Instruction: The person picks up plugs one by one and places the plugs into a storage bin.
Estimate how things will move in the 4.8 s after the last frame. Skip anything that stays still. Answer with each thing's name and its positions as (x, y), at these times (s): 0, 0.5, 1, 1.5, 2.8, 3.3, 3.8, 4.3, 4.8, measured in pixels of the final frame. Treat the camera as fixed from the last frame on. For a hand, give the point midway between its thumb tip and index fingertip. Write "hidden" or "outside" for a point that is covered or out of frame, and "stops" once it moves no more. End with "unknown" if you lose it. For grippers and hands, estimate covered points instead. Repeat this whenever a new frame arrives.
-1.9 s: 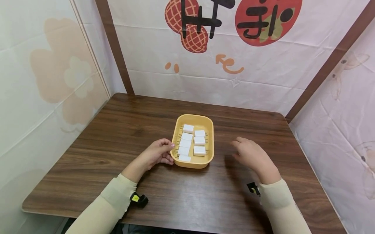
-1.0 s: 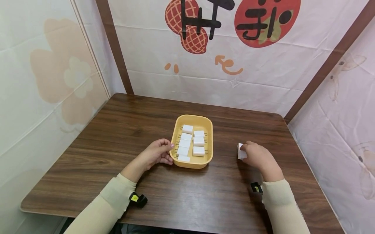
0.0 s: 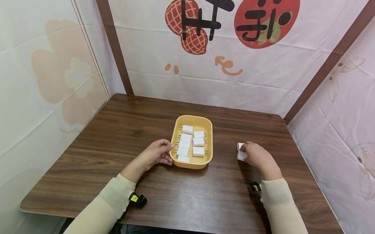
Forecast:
white plug: (241, 155) (241, 156) (242, 155) (240, 153) (221, 147) (213, 147) (205, 148) (199, 152) (198, 155)
right hand: (235, 155) (234, 155) (234, 155) (232, 153) (212, 148) (204, 149) (197, 149) (192, 153) (191, 157)

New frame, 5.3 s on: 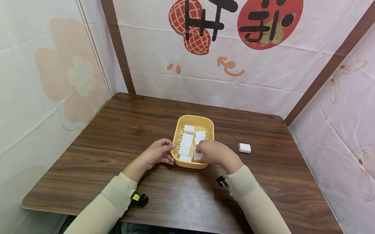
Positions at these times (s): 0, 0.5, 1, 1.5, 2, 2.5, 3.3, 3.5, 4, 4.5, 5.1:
right hand: (194, 158) (195, 158) (194, 158) (193, 156) (191, 155) (192, 155) (193, 152) (194, 146) (207, 140) (219, 140) (231, 143)

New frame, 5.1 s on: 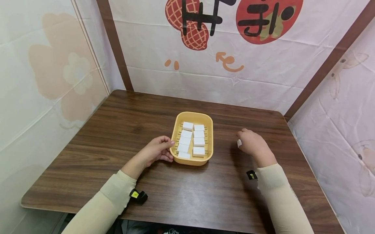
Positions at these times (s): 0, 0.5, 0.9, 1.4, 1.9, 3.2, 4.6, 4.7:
white plug: (240, 143) (241, 143) (241, 143) (241, 144) (241, 143) (228, 136) (205, 144) (203, 145)
right hand: (230, 140) (233, 142) (234, 141) (233, 142) (233, 142) (218, 136) (196, 145) (194, 146)

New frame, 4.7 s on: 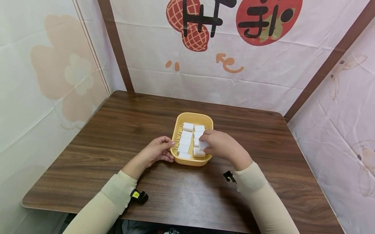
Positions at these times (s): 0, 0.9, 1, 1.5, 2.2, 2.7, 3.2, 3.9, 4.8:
white plug: (204, 145) (198, 153) stops
right hand: (195, 146) (191, 156) stops

